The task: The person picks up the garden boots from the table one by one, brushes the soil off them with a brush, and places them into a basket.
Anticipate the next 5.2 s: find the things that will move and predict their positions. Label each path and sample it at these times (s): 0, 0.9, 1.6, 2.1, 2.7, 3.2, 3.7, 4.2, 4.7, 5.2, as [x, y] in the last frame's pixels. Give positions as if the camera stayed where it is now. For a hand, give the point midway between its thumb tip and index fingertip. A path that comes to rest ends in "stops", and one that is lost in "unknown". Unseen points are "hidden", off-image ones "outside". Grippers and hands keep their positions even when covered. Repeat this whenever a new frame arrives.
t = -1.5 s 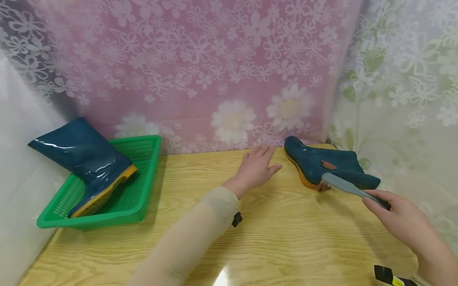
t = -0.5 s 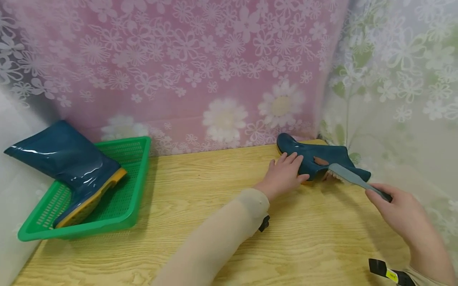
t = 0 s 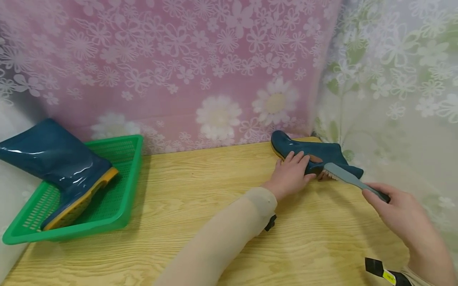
dark teal rubber boot with yellow sole: [309, 158] [307, 158] [290, 165] [269, 169] [241, 172] [224, 173] stops
gray-blue long-handled brush: [354, 180] [371, 176] [365, 174] [356, 175] [341, 175] [324, 178] [310, 181] [319, 180] stops
left hand: [318, 166] [311, 166] [289, 171] [267, 175] [238, 179] [219, 181] [230, 181] [263, 180] [270, 183] [268, 185]
right hand: [368, 186] [386, 182] [379, 179] [367, 180] [354, 180] [335, 183] [322, 185] [330, 183] stops

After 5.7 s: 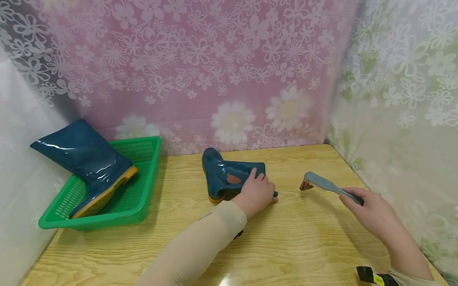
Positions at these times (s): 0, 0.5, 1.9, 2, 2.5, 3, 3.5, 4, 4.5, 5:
dark teal rubber boot with yellow sole: [233, 176] [230, 173] [205, 162] [203, 162] [196, 161] [192, 163] [190, 164] [195, 165] [203, 168] [204, 168]
gray-blue long-handled brush: [331, 186] [331, 187] [299, 176] [293, 173] [262, 156] [252, 155] [251, 155] [254, 154] [262, 150] [260, 152]
left hand: [279, 193] [281, 173] [203, 133] [198, 132] [179, 133] [174, 136] [179, 140] [189, 146] [204, 134] [204, 138]
right hand: [344, 192] [343, 191] [309, 180] [303, 175] [274, 160] [264, 158] [263, 158] [265, 157] [275, 155] [272, 156]

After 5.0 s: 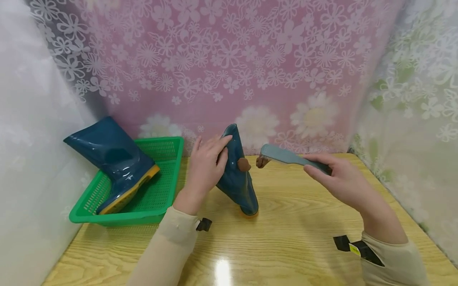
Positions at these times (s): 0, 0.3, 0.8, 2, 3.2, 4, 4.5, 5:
gray-blue long-handled brush: [293, 158] [287, 160] [267, 161] [282, 158] [270, 157] [270, 156] [269, 162] [279, 161]
right hand: [306, 162] [299, 165] [279, 166] [293, 161] [283, 161] [282, 162] [281, 167] [292, 163]

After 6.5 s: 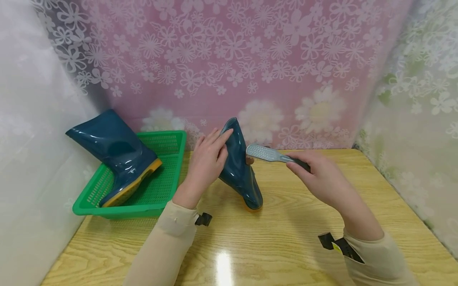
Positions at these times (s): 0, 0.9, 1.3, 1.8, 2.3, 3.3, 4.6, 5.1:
gray-blue long-handled brush: [276, 156] [276, 157] [272, 160] [284, 155] [277, 157] [278, 156] [278, 158] [289, 157]
right hand: [290, 160] [288, 163] [284, 166] [294, 159] [290, 161] [290, 161] [290, 164] [299, 159]

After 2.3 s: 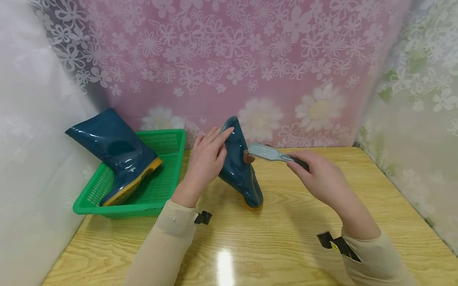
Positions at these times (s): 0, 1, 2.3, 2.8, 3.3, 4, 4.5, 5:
gray-blue long-handled brush: [278, 155] [278, 155] [278, 156] [289, 155] [272, 157] [286, 154] [273, 156] [287, 154]
right hand: [290, 160] [290, 159] [290, 162] [300, 157] [285, 163] [298, 157] [285, 162] [299, 159]

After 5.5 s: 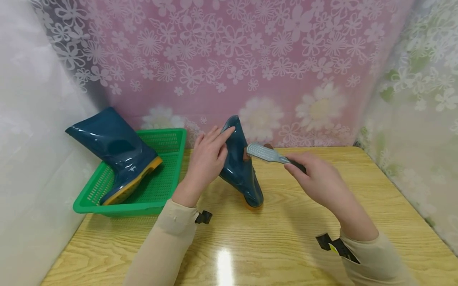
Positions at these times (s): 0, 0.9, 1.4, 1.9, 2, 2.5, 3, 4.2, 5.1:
dark teal rubber boot with yellow sole: [237, 164] [237, 165] [242, 163] [251, 163] [252, 163] [258, 166] [260, 167] [262, 173] [262, 187]
gray-blue long-handled brush: [276, 156] [287, 170] [300, 166] [313, 161] [315, 160] [320, 159] [323, 161] [333, 162] [340, 156]
left hand: [235, 136] [235, 136] [240, 136] [252, 144] [254, 149] [259, 166] [260, 169] [282, 165] [285, 133]
right hand: [288, 162] [299, 176] [312, 172] [326, 165] [327, 165] [333, 164] [335, 166] [344, 166] [352, 160]

